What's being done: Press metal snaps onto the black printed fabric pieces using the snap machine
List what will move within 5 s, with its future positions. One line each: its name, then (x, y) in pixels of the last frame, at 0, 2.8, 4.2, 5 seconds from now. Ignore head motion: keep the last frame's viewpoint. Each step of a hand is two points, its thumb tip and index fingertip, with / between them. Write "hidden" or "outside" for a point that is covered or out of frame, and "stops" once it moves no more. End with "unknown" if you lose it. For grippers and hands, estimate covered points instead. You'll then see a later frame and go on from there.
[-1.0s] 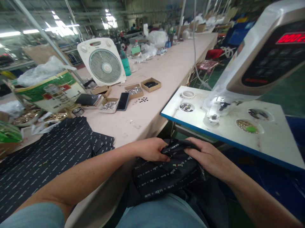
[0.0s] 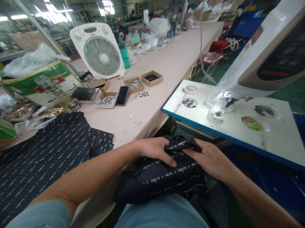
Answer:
black printed fabric piece: (164, 174) hidden (181, 187) (180, 187)
small metal snap: hidden (143, 98) (183, 171) (180, 168)
left hand: (176, 167)/(175, 163) (173, 157)/(172, 156) (176, 175)/(175, 175) (172, 173)/(175, 174)
right hand: (182, 146)/(176, 145) (145, 98)/(144, 100) (188, 173)/(183, 165) (189, 178)/(178, 166)

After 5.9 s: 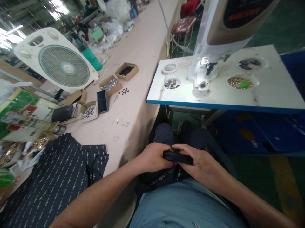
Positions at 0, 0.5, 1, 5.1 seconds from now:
black printed fabric piece: (169, 171) (166, 174) (175, 172) hidden
left hand: (173, 163)/(170, 161) (176, 169)/(173, 164) (175, 163)/(173, 160) (191, 157)/(187, 155)
right hand: (181, 160)/(170, 149) (181, 163)/(171, 148) (185, 159)/(177, 146) (204, 79)/(209, 74)

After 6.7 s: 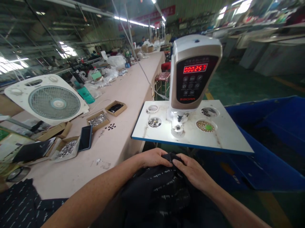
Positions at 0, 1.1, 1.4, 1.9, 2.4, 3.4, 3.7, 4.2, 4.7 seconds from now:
black printed fabric piece: (160, 190) (176, 145) (178, 159) (172, 154) (177, 146) stops
left hand: (174, 168)/(171, 166) (179, 128)/(177, 128) (179, 138)/(179, 138) (180, 136)/(180, 136) (179, 128)/(179, 129) (179, 126)/(176, 127) (179, 125)/(175, 126) (177, 128)/(174, 124) (175, 129)/(173, 124)
right hand: (172, 160)/(173, 165) (180, 125)/(181, 127) (184, 141)/(183, 141) (181, 134)/(181, 133) (181, 123)/(182, 128) (181, 122)/(182, 125) stops

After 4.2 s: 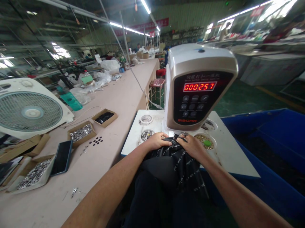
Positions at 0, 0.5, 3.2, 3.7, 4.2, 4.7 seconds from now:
left hand: (172, 145)/(169, 139) (170, 146)/(168, 139) outside outside outside outside

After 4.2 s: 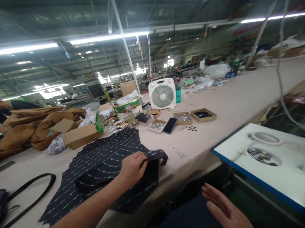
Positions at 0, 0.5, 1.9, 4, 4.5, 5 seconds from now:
black printed fabric piece: (117, 174) (172, 197) outside hidden hidden hidden
small metal snap: hidden hidden hidden (197, 131) (199, 131) outside
left hand: (145, 161)/(146, 160) (190, 198)/(191, 167) (218, 200)/(221, 202) unknown
right hand: (201, 198)/(196, 182) (204, 193)/(200, 192) (240, 211)/(232, 203) (198, 130)/(198, 132) (200, 131)/(200, 133) (257, 227)/outside

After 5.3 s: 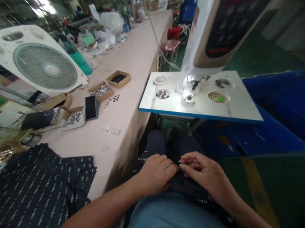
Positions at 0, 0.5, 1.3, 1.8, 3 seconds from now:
black printed fabric piece: (180, 184) (182, 193) (176, 192) (177, 185) (172, 182)
small metal snap: (179, 163) (178, 171) (173, 174) hidden hidden
left hand: (170, 175)/(175, 169) (172, 180)/(174, 179) (169, 180)/(172, 179) (166, 179)/(169, 178) (176, 188)/(172, 184)
right hand: (181, 163)/(181, 159) (184, 173)/(178, 167) (180, 175)/(171, 171) (179, 200)/(170, 168) (179, 177)/(170, 164)

